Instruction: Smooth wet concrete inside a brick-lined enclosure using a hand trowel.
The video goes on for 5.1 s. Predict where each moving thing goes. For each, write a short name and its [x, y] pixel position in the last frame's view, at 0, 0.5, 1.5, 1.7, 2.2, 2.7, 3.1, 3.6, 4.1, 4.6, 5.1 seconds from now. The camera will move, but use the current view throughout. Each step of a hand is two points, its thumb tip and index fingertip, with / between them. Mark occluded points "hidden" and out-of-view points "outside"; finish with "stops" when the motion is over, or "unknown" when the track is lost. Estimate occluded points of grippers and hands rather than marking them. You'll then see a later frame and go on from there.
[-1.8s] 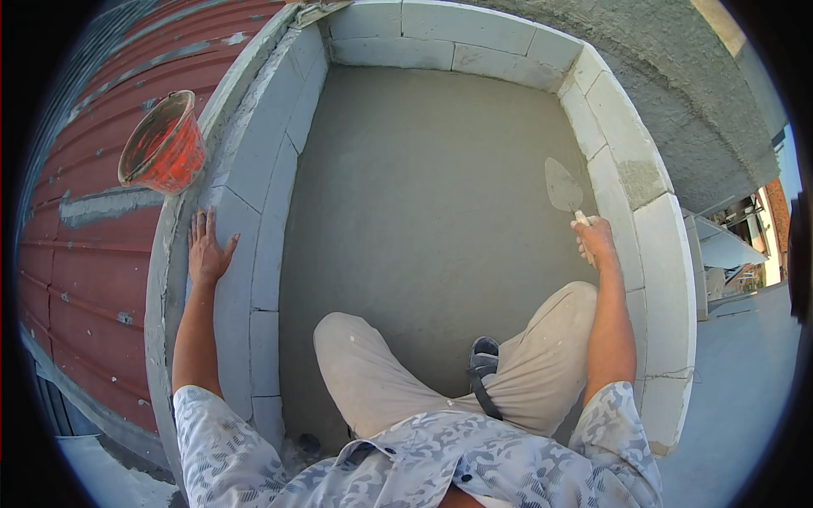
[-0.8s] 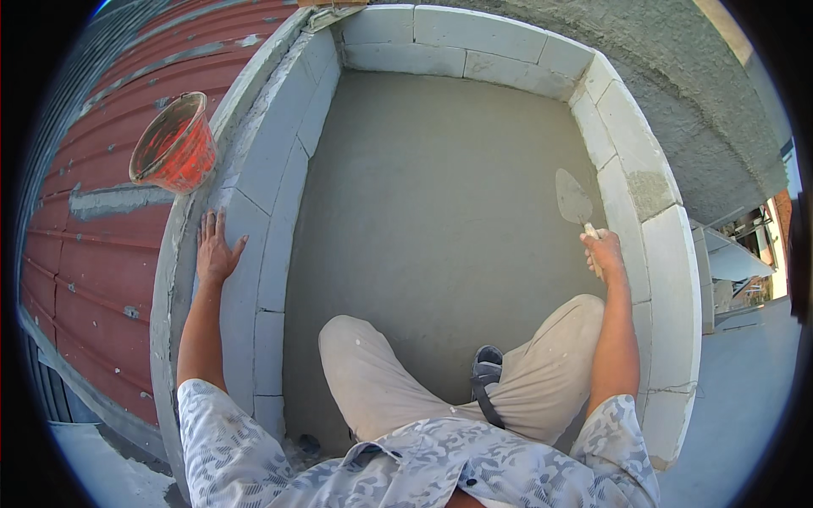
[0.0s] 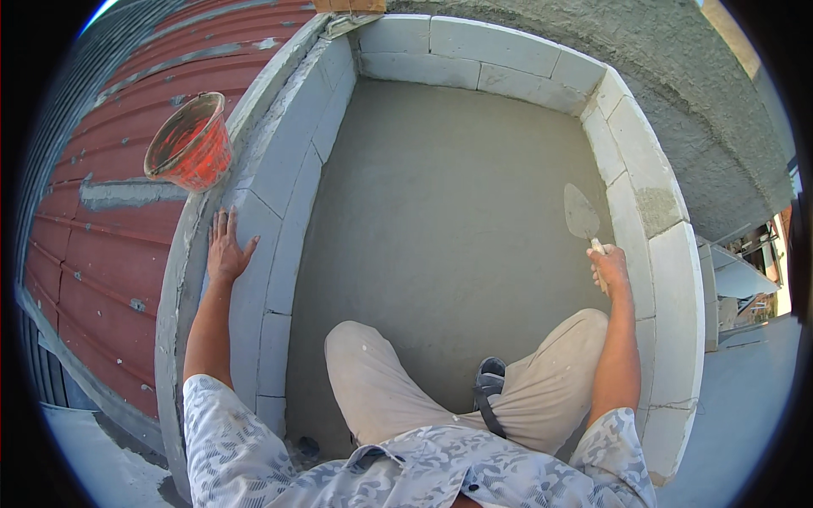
orange plastic bucket: [191, 145] [191, 142] [309, 148] [346, 179] [382, 210] [387, 209] [393, 217] [403, 224] [403, 229] [401, 234] [395, 234]
hand trowel with wooden handle: [583, 217] [583, 217] [515, 172] [452, 169] [451, 234] [432, 233] [420, 190] [410, 247] [473, 228] [538, 215] [533, 241]
right hand: [589, 251]/[593, 256] [590, 253]/[593, 256] [558, 220]/[559, 192] [512, 209]/[498, 183] [502, 233]/[499, 232] [479, 251]/[470, 239] [442, 225]/[446, 228] [471, 252]/[460, 248] [537, 225]/[532, 221] [574, 242]/[579, 236] [567, 261]/[577, 264]

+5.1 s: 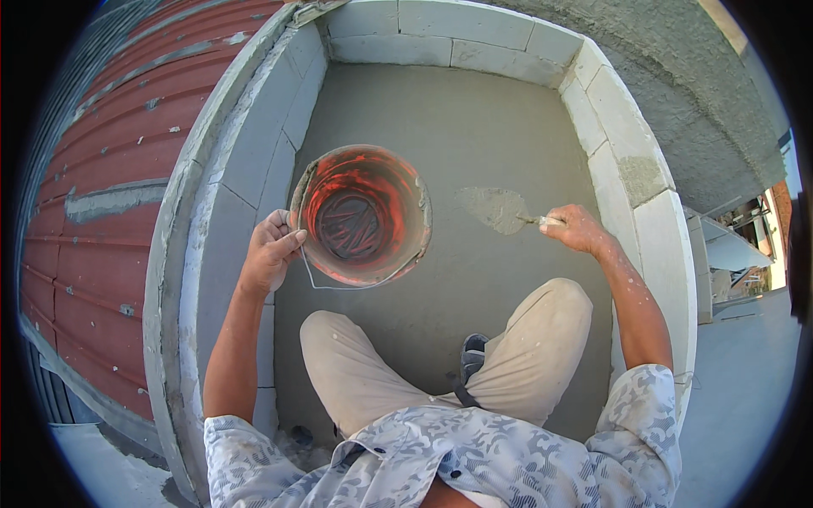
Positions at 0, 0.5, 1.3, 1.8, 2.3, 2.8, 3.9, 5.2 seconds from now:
orange plastic bucket: [361, 215] [382, 227] [316, 243] [294, 264] [292, 265] [308, 255] [321, 252] [332, 262]
hand trowel with wooden handle: [503, 212] [465, 204] [637, 177] [615, 202] [595, 242] [578, 249] [597, 324] [461, 280]
left hand: [306, 229]/[302, 220] [338, 247]/[334, 235] [259, 269]/[266, 258] [238, 294]/[248, 281] [237, 297]/[248, 283] [252, 279]/[263, 268] [256, 264]/[272, 259] [273, 279]/[285, 274]
right hand: [540, 230]/[552, 233] [516, 221]/[528, 212] [630, 217]/[629, 216] [609, 228]/[604, 235] [593, 259]/[597, 262] [579, 266]/[579, 269] [590, 340]/[596, 340] [501, 298]/[506, 291]

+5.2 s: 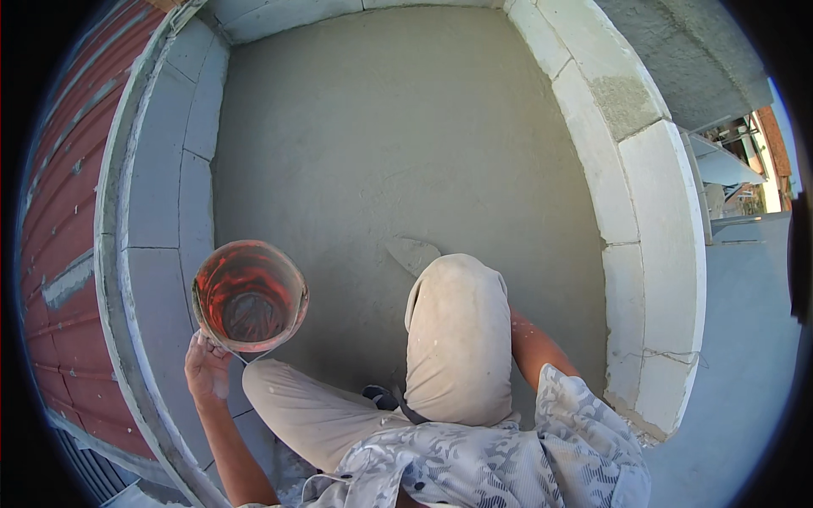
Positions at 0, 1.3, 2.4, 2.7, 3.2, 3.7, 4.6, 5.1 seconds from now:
orange plastic bucket: [250, 296] [245, 304] [247, 306] [252, 290] [236, 275] [251, 279] [214, 289] [169, 256]
hand trowel with wooden handle: [417, 257] [397, 203] [531, 185] [479, 221] [441, 145] [357, 196] [552, 163] [608, 408]
left hand: [196, 340]/[209, 325] [201, 353]/[208, 339] [200, 357]/[209, 337] [201, 338]/[212, 321] [189, 325]/[199, 309] [216, 316]/[221, 306] [150, 320]/[170, 306] [80, 301]/[113, 283]
right hand: [466, 271]/[472, 259] [425, 221]/[422, 205] [523, 208]/[532, 206] [483, 254]/[494, 245] [469, 193]/[478, 193] [421, 222]/[424, 206] [547, 244]/[568, 239] [589, 451]/[595, 449]

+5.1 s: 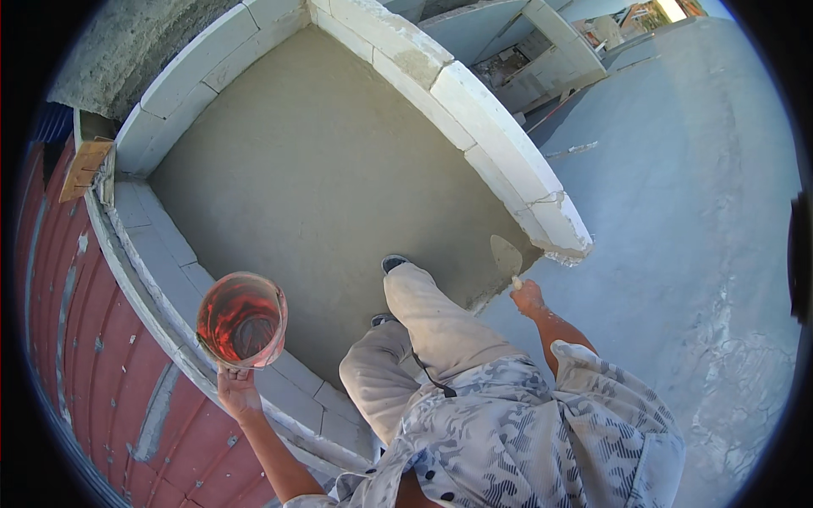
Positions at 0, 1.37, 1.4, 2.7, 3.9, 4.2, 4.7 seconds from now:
orange plastic bucket: [243, 321] [275, 323] [276, 320] [416, 156] [437, 123] [469, 102] [531, 99]
hand trowel with wooden handle: [508, 260] [538, 284] [538, 284] [566, 202] [569, 193] [567, 149] [579, 121]
left hand: [217, 372]/[224, 353] [230, 384]/[236, 359] [230, 381]/[236, 357] [374, 160]/[378, 163] [405, 111]/[401, 123] [433, 94]/[435, 100] [503, 93]/[509, 102]
right hand: [511, 292]/[519, 289] [533, 316]/[539, 316] [532, 316]/[538, 316] [553, 230]/[557, 232] [557, 216]/[559, 221] [558, 178]/[560, 183] [562, 141]/[560, 146]

